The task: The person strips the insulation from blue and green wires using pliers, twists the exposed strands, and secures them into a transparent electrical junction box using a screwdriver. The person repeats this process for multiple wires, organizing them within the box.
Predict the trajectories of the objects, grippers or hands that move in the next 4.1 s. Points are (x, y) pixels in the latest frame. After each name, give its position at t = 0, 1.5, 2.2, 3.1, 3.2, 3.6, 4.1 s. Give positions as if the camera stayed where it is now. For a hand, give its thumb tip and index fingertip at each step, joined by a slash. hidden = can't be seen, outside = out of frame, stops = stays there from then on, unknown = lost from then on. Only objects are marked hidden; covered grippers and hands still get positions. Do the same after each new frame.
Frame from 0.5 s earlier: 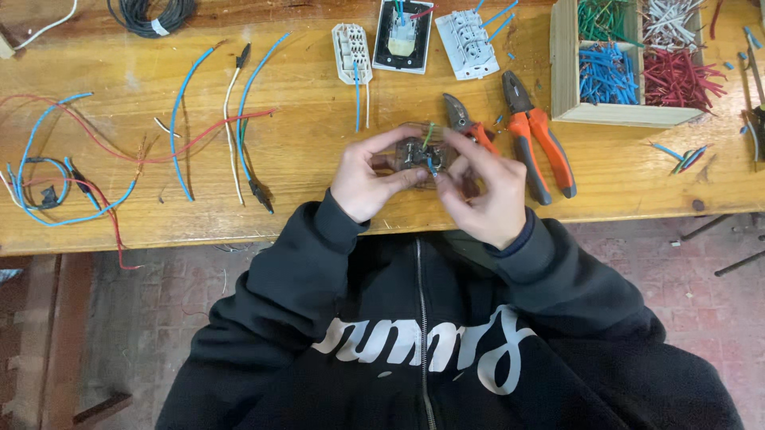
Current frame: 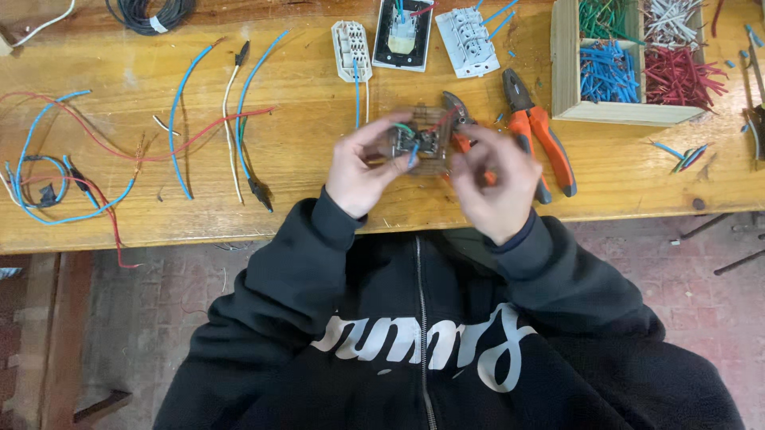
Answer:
left hand: (426, 157)/(412, 111) (399, 143)/(388, 128) (409, 155)/(413, 140) (396, 140)/(390, 113) (393, 138)/(389, 114) (392, 138)/(388, 114) (386, 132)/(384, 110)
right hand: (458, 157)/(461, 130) (430, 167)/(439, 151) (460, 137)/(461, 117) (455, 142)/(452, 121) (456, 145)/(454, 120) (448, 154)/(452, 120) (444, 155)/(446, 133)

